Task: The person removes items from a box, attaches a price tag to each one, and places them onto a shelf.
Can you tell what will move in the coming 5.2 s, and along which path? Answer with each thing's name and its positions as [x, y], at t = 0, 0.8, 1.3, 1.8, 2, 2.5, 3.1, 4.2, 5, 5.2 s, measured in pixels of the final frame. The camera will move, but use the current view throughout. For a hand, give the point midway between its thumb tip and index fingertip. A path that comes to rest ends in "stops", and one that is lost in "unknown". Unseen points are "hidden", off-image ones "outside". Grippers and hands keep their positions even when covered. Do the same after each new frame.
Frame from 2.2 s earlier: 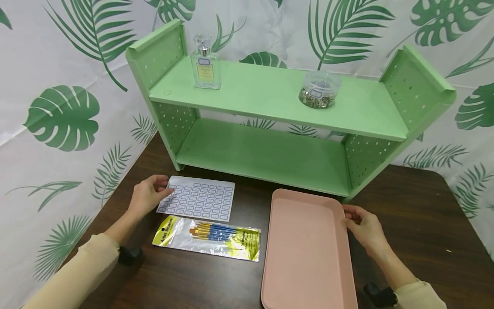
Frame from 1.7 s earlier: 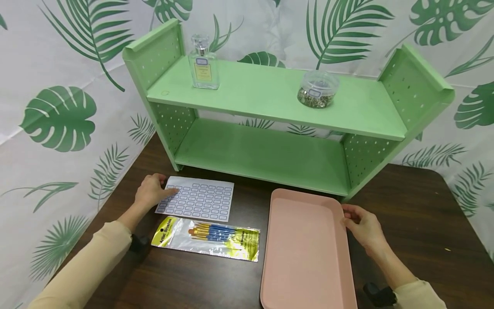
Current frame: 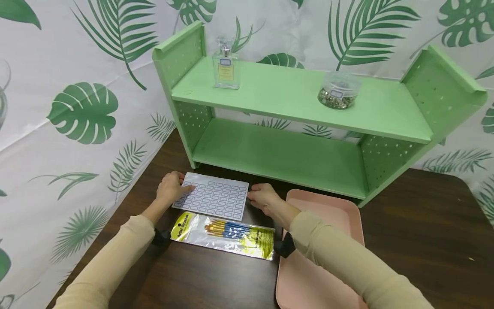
white sheet of blue-bordered price labels: [211, 197] [211, 196] [214, 195] [218, 192] [222, 194] [228, 193] [234, 201] [239, 204] [239, 205] [237, 202]
left hand: [190, 182] [190, 182] [189, 178] [192, 174] [197, 174] [203, 170] [210, 174] [213, 177] stops
right hand: [253, 191] [246, 191] [250, 190] [259, 176] [251, 174] [235, 175] [235, 180] [239, 181] stops

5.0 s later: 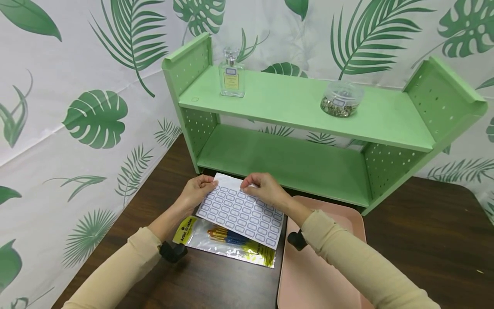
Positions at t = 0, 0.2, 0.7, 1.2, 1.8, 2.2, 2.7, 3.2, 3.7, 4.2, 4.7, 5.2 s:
white sheet of blue-bordered price labels: [242, 210] [240, 207] [223, 199] stops
small white price sticker: [242, 189] [242, 188] [255, 192] [261, 205] [265, 211] [267, 216] [267, 221] [266, 224] [265, 225] [264, 225] [261, 225] [251, 231]
left hand: [219, 183] [216, 183] [201, 180] [200, 179] [203, 179] [250, 203] [265, 217] [265, 222] [264, 223] [263, 223] [259, 223] [250, 229]
right hand: [245, 189] [245, 187] [256, 189] [264, 203] [269, 209] [269, 214] [270, 219] [270, 222] [270, 222] [269, 221] [267, 223] [258, 230]

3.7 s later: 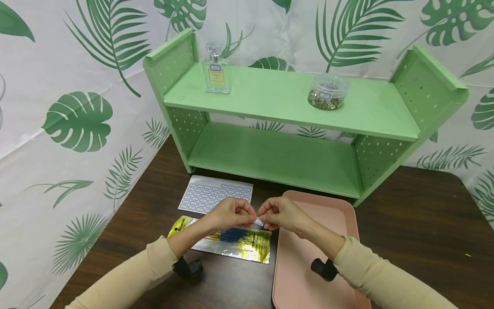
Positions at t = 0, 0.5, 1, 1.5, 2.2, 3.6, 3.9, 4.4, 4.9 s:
small white price sticker: [258, 221] [257, 221] [254, 221] [245, 227] [241, 231] stops
left hand: [257, 219] [256, 219] [252, 219] [244, 225] [239, 232] [239, 234] [239, 235] [238, 234] [236, 232]
right hand: [263, 218] [262, 217] [260, 219] [252, 226] [249, 232] stops

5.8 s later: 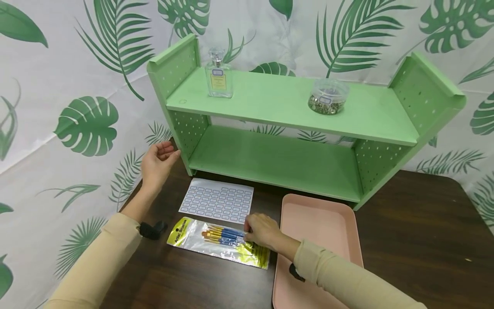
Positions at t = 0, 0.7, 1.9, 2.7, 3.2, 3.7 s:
clear and yellow pack of paintbrushes: [220, 241] [220, 242] [237, 206] [256, 169] stops
small white price sticker: [242, 233] [243, 234] [258, 203] [274, 168] stops
right hand: [248, 236] [248, 238] [264, 203] [278, 165] [277, 161] [279, 159]

